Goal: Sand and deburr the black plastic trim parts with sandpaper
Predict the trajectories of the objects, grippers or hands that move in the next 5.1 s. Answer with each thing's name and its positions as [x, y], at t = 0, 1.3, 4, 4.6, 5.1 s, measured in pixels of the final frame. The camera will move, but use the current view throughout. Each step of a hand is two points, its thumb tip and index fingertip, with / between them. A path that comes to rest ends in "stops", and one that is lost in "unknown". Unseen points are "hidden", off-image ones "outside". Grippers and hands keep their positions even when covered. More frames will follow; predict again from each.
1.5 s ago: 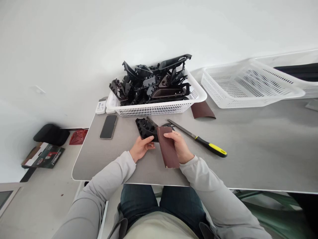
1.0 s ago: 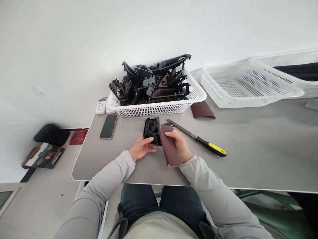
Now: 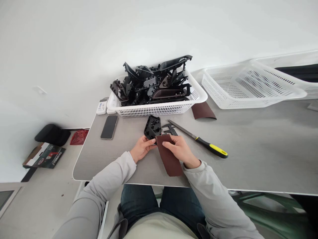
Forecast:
black plastic trim bezel: [153, 127] [152, 128] [153, 135] [158, 137] [153, 132]
left hand: [156, 140]/[156, 137] [150, 137]/[143, 125] [144, 133]/[145, 138] [154, 139]/[153, 135] [150, 136]/[146, 134]
right hand: [163, 143]/[160, 145] [160, 144]/[160, 146] [163, 139]/[160, 138] [167, 137]/[164, 136] [165, 139]/[161, 138]

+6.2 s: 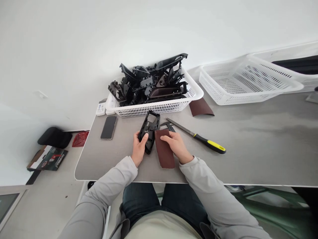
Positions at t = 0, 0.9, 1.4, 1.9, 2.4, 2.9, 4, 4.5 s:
black plastic trim bezel: [150, 131] [143, 127] [138, 126] [137, 126] [139, 128] hidden [144, 138] [149, 140]
maroon sandpaper sheet: [164, 149] [166, 139] [170, 120] stops
worn gray sandpaper piece: hidden [154, 125] [154, 125] [153, 128] [153, 130] [154, 136] [158, 132] [150, 123]
left hand: [146, 134]/[142, 133] [137, 128]/[140, 132] [133, 127]/[136, 130] [134, 129]/[134, 129] [134, 130]/[134, 130] unknown
right hand: [161, 137]/[159, 138] [166, 129]/[165, 128] [170, 123]/[174, 123] [153, 130]/[153, 122] [157, 125]/[154, 124] [157, 135]/[154, 129] [165, 129]/[159, 124] [149, 125]/[149, 124]

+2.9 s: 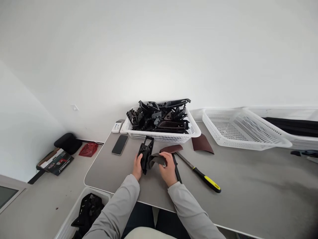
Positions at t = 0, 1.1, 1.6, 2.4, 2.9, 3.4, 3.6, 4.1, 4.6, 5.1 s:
worn gray sandpaper piece: [158, 159] [162, 157] [156, 147] [153, 145] [152, 156] [150, 159] [151, 158] [145, 169] [143, 168] [161, 148]
right hand: [160, 160]/[158, 154] [167, 156]/[163, 150] [155, 149]/[155, 148] [154, 145]/[152, 141] [150, 154]/[147, 152] [149, 158]/[143, 153] [152, 156]/[147, 153] [146, 168]/[139, 168] [144, 170]/[136, 171] [163, 150]/[157, 147]

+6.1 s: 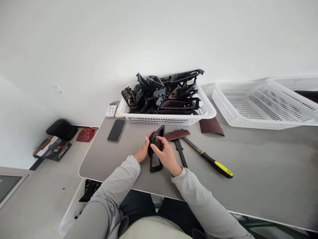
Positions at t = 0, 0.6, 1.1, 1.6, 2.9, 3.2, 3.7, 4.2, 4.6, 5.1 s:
black plastic trim bezel: [157, 149] [153, 152] [151, 151] [152, 154] [151, 159] [150, 156] [151, 155] [150, 152] [151, 150] [149, 149]
worn gray sandpaper piece: [156, 141] [165, 146] [161, 153] [168, 142] [166, 150] [170, 149] [169, 149] [165, 148] [162, 147] [160, 149]
left hand: [147, 137]/[155, 131] [146, 135]/[151, 139] [142, 135]/[151, 139] [148, 138]/[153, 139] [157, 147]/[157, 142] [154, 144]/[154, 139] [153, 140]/[152, 138] [148, 135]/[148, 137] [146, 133]/[146, 135] [147, 133]/[145, 134]
right hand: [151, 145]/[153, 139] [164, 137]/[162, 135] [158, 149]/[156, 147] [170, 135]/[170, 135] [163, 146]/[157, 147] [167, 142]/[163, 140] [167, 141]/[164, 139] [164, 143]/[159, 140] [161, 142]/[158, 140] [160, 143]/[156, 141]

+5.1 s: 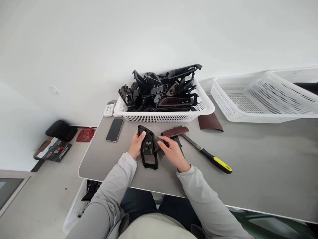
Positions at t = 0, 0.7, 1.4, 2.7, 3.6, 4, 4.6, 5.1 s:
black plastic trim bezel: [148, 147] [147, 145] [148, 147] [149, 150] [150, 155] [149, 154] [146, 157] [147, 157]
worn gray sandpaper piece: [159, 147] [159, 151] [155, 153] [161, 140] [158, 140] [154, 136] [148, 142] [149, 143]
left hand: [145, 131]/[143, 133] [141, 129]/[140, 132] [142, 130]/[141, 134] [146, 132]/[144, 136] [149, 134]/[151, 137] [148, 132]/[150, 137] [150, 134]/[149, 139] [149, 133]/[149, 140]
right hand: [159, 141]/[154, 139] [156, 146]/[155, 145] [153, 151]/[149, 150] [161, 141]/[156, 138] [162, 143]/[155, 142] [160, 139]/[152, 136] [151, 145]/[142, 144] [153, 144]/[144, 142]

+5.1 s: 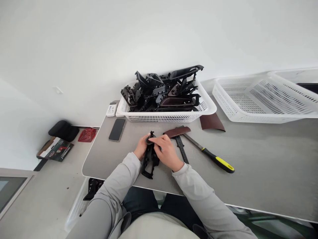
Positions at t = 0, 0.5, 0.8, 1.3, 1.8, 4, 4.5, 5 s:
black plastic trim bezel: [150, 156] [150, 152] [150, 149] [145, 145] [146, 145] hidden [144, 145] [146, 148]
worn gray sandpaper piece: [151, 142] [149, 155] [150, 159] [148, 163] [153, 151] [157, 160] [164, 150] [171, 154]
left hand: [151, 132]/[151, 139] [148, 129]/[146, 139] [143, 128]/[144, 137] [135, 130]/[141, 133] [133, 130]/[138, 132] unknown
right hand: [155, 143]/[147, 141] [150, 152]/[143, 154] [150, 155]/[144, 158] [149, 160]/[141, 164] [156, 150]/[147, 149] [156, 156]/[151, 161] [165, 148]/[161, 151] [179, 144]/[175, 141]

